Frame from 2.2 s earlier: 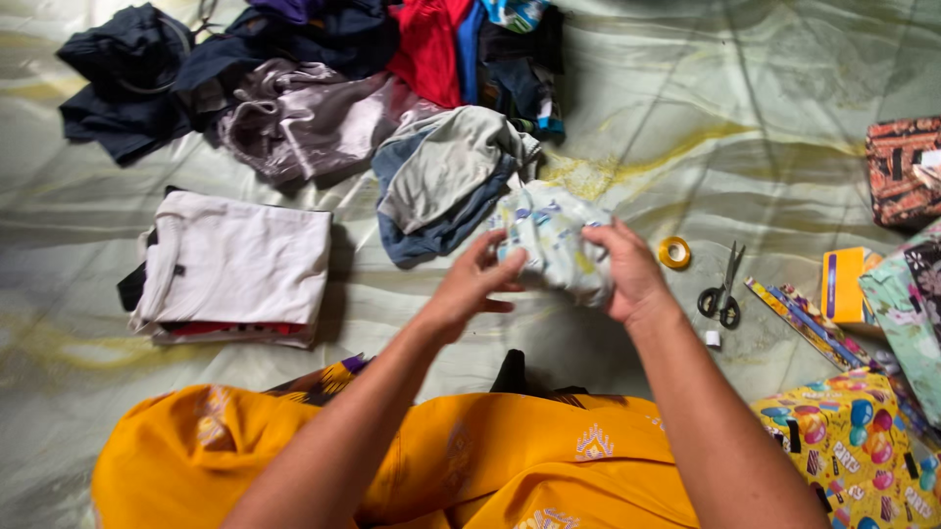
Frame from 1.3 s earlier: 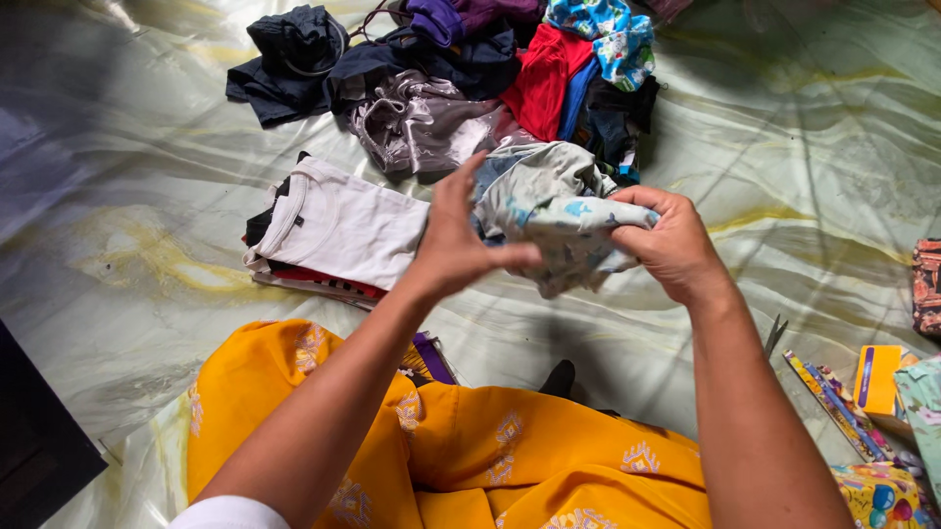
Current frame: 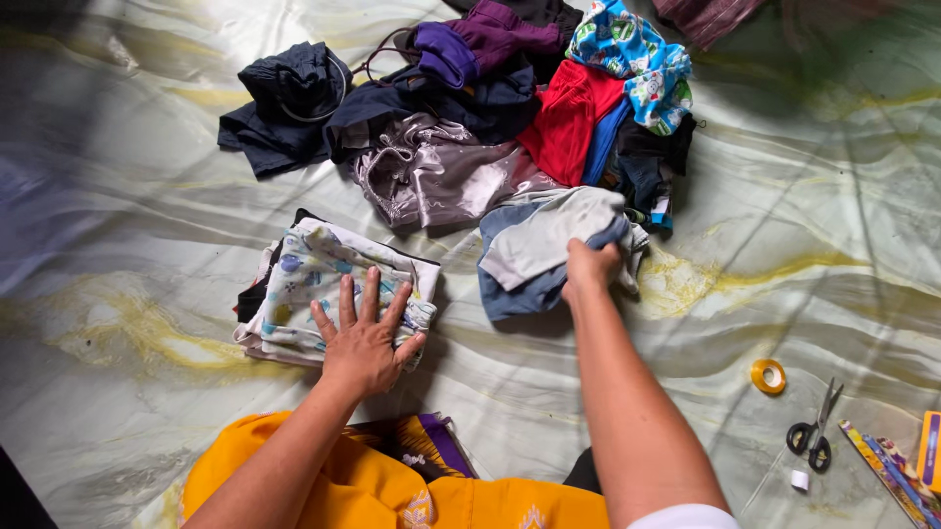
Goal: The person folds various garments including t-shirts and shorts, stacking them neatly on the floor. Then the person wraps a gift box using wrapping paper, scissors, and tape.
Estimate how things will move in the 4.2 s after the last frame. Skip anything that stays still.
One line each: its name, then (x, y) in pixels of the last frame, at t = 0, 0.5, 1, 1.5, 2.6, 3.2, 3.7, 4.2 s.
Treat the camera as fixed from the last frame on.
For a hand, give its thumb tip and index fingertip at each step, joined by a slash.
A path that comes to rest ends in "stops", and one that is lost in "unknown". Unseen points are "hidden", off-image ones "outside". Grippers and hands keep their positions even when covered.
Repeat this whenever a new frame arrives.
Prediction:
pale shorts with blue print: (335, 291) (290, 281) stops
light blue denim shorts: (522, 287) (559, 365) (539, 408) (574, 368) (405, 289) (373, 302) stops
light grey pants: (559, 235) (599, 290) (609, 335) (699, 308) (673, 362) (640, 329) (731, 337) (826, 323)
left hand: (422, 336)/(405, 281) (470, 271)/(521, 279) (612, 370)/(606, 315) (596, 378)/(581, 298) (370, 321)/(318, 281) (548, 340)/(530, 300) (623, 324)/(615, 286) (600, 258)/(587, 231)
right hand: (570, 241)/(591, 227) (678, 320)/(661, 264) (663, 318)/(663, 275) (795, 232)/(792, 217) (476, 262)/(424, 262) (646, 329)/(668, 320) (701, 262)/(703, 265) (777, 280)/(760, 242)

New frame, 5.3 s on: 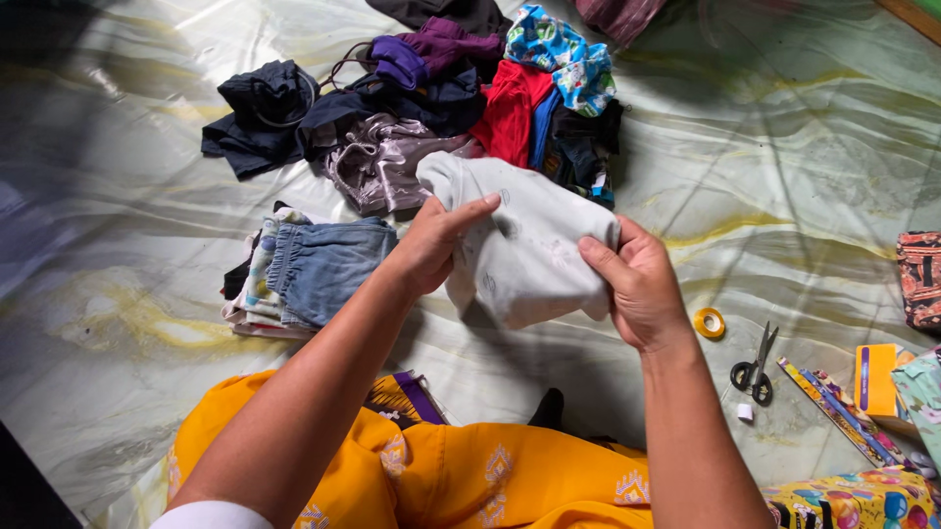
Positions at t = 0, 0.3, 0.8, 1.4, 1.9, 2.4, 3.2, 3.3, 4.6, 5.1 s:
pale shorts with blue print: (265, 272) (265, 272) (265, 272) (265, 272) (265, 272) (265, 272) (362, 152) (430, 105) outside outside
light blue denim shorts: (332, 270) (332, 270) (332, 270) (332, 270) (332, 270) (332, 270) (481, 221) (582, 196) outside outside
light grey pants: (525, 242) (468, 210) (433, 223) (297, 227) (255, 241) (248, 269) (374, 290) (496, 254) outside outside
stack of folded shirts with white top: (287, 297) (287, 297) (287, 297) (287, 297) (287, 297) (287, 297) (430, 245) (517, 210) outside outside
left hand: (495, 200)/(507, 189) (465, 189)/(510, 185) (431, 174)/(377, 130) (200, 86)/(189, 96) (291, 260)/(267, 200) (299, 296)/(308, 326) (360, 242)/(376, 218) (439, 201)/(469, 197) outside outside
right hand: (580, 241)/(575, 221) (525, 253)/(570, 208) (528, 227)/(531, 210) (451, 277)/(441, 264) (349, 250)/(340, 227) (334, 283)/(340, 206) (503, 173)/(471, 194) (618, 141)/(538, 164) outside outside

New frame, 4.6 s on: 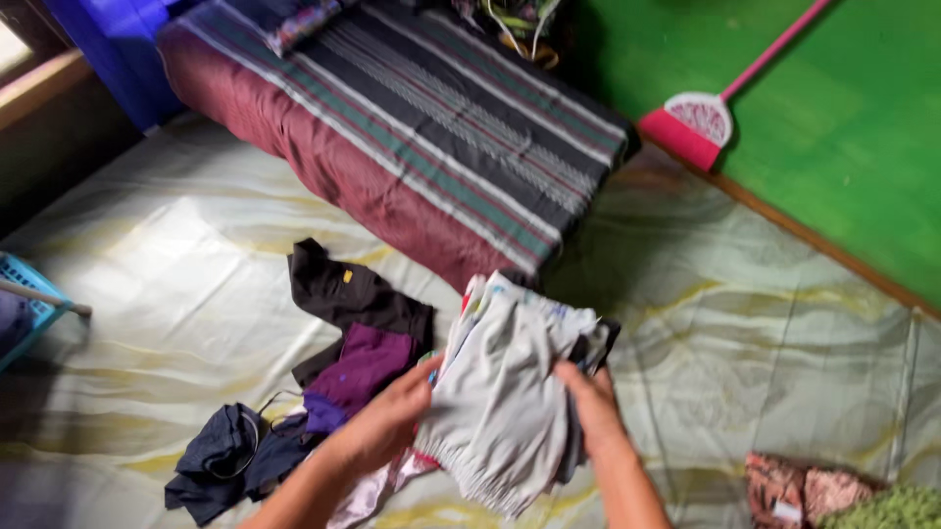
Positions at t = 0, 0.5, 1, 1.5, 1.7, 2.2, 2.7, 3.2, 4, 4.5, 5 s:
pale shorts with blue print: (547, 309) (571, 225) (546, 162) (530, 176) (515, 130) hidden hidden hidden hidden hidden hidden
light blue denim shorts: (572, 426) (577, 288) (548, 205) (536, 225) (535, 173) hidden hidden hidden hidden hidden hidden
light grey pants: (500, 397) (539, 230) (527, 150) (511, 138) (490, 96) (490, 96) hidden hidden hidden hidden hidden
stack of folded shirts with white top: (522, 375) (555, 231) (540, 148) (522, 139) (504, 97) (504, 97) hidden hidden hidden hidden hidden
purple shorts: (357, 375) (357, 375) (357, 375) (357, 375) (357, 375) (357, 375) (357, 375) (357, 375) (362, 406) (325, 484) (296, 473)
mauve satin garment: (379, 488) (379, 488) (379, 488) (379, 488) (379, 488) (379, 488) (379, 488) (379, 488) (210, 407) (201, 398) (201, 398)
left hand: (438, 387)/(459, 359) (511, 265)/(497, 245) (510, 177)/(495, 173) (462, 209)/(455, 218) (401, 220)/(401, 226) (279, 345)/(283, 350) (336, 416)/(336, 422) (248, 486)/(243, 485) (267, 447)/(279, 432) (258, 462)/(269, 461) (234, 471)/(224, 439)
right hand: (558, 362)/(558, 336) (567, 259)/(584, 241) (547, 183)/(569, 181) (544, 199)/(558, 210) (550, 189)/(561, 201) (484, 320)/(487, 322) (429, 361)/(444, 361) (305, 395)/(307, 392) (332, 396)/(343, 376) (267, 527)/(280, 520) (319, 489)/(364, 460)

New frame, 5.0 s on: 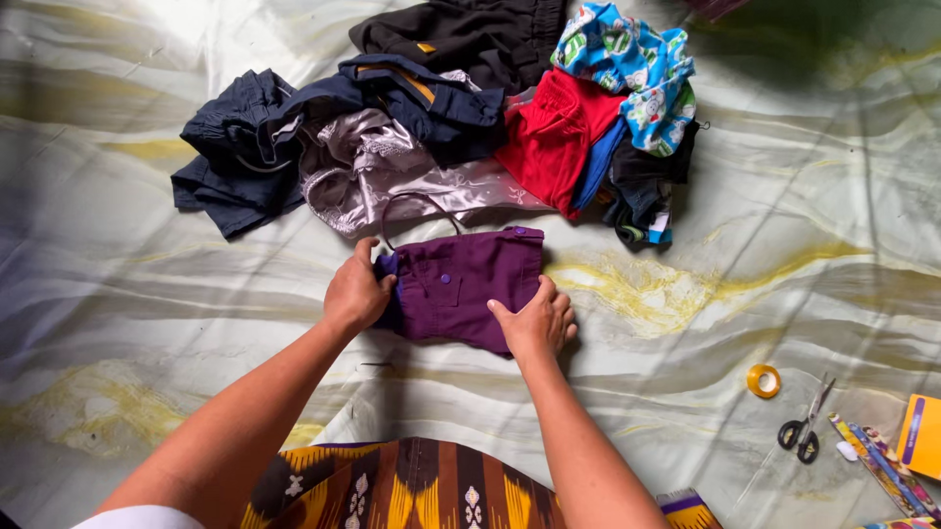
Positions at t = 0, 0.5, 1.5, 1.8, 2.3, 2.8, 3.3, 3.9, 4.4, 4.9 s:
purple shorts: (463, 288) (459, 299) (555, 343) stops
blue frog-print pants: (629, 71) (629, 81) (824, 226) outside (732, 179) (448, 225) (475, 258) (489, 256) (471, 241) (477, 248)
left hand: (393, 280)/(371, 241) (467, 334)/(474, 295) (755, 62)/(724, 35) outside outside/(551, 9) (296, 208)/(287, 195) (257, 215)/(265, 217) (288, 215)/(298, 235) (292, 238)/(287, 230) (301, 252)/(292, 247)
right hand: (490, 308)/(541, 282) (614, 143)/(651, 128) (774, 209)/(843, 94) (640, 237)/(837, 165) (810, 227)/(807, 204) (570, 209)/(614, 175) (646, 231)/(635, 218) (709, 196)/(697, 206) (649, 270)/(645, 263) (643, 234)/(659, 227)

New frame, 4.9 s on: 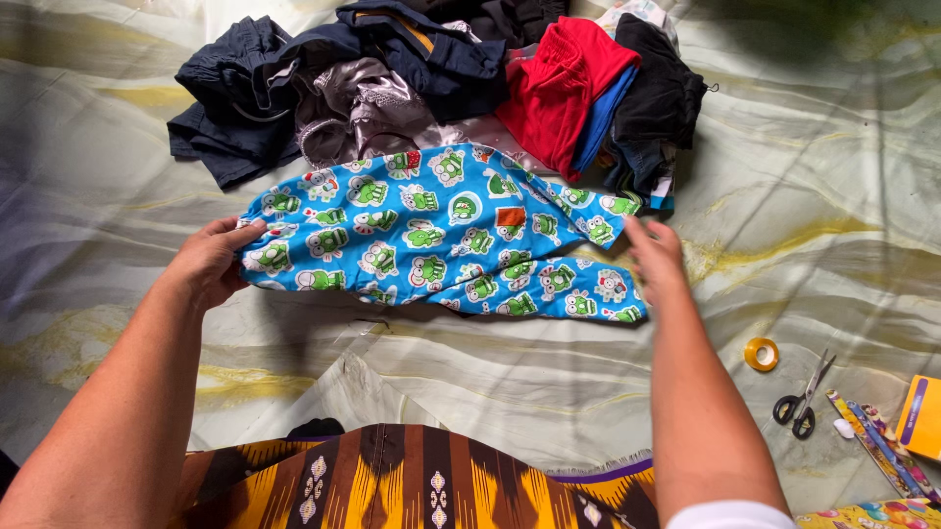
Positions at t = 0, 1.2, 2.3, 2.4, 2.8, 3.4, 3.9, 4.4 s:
blue frog-print pants: (441, 232) (439, 284) (485, 267) (478, 272) (436, 243) (440, 243) (513, 255) (513, 255)
red and blue shorts: (568, 96) (568, 96) (568, 96) (568, 96) (568, 96) (550, 96) (425, 235) (422, 250)
small black shorts: (659, 82) (659, 82) (659, 82) (659, 82) (659, 82) (659, 82) (659, 82) (633, 70)
left hand: (259, 224)/(255, 219) (271, 219)/(278, 217) (474, 283)/(440, 248) (474, 274)/(447, 239) (396, 245)/(355, 191) (488, 298)/(482, 253) (403, 231)/(363, 186) (478, 287)/(479, 241)
right hand: (623, 233)/(643, 227) (616, 277)/(631, 279) (443, 286)/(480, 221) (468, 277)/(483, 237) (497, 223)/(528, 193) (559, 99)/(582, 67) (451, 232)/(498, 220) (631, 113)/(646, 102)

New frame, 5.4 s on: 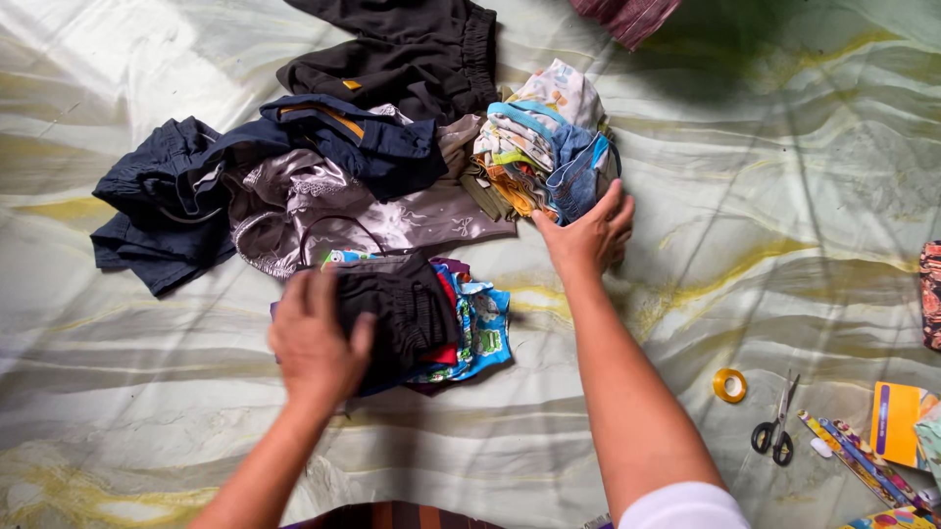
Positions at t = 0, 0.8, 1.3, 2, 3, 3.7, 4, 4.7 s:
small black shorts: (390, 316) (294, 324) (294, 324) (294, 324) (294, 324) (294, 324) (294, 324) hidden
denim garment with white and blue sock: (579, 176) (590, 196) (373, 322) (380, 325) (383, 335) (379, 314) (430, 301) (430, 301)
stack of folded colorful baby clothes: (532, 140) (532, 140) (532, 140) (510, 140) (578, 210) (609, 239) (608, 234) outside
left hand: (364, 322)/(327, 274) (407, 353)/(394, 311) (321, 328)/(250, 316) (348, 342)/(265, 340) (358, 355)/(273, 363) (433, 325)/(393, 278) (532, 203)/(507, 180) (754, 76)/(768, 100)
right hand: (538, 216)/(615, 182) (597, 228)/(599, 211) (398, 295)/(409, 255) (543, 130)/(519, 136) (632, 204)/(603, 199) (629, 245)/(629, 232) (594, 269)/(614, 254) unknown

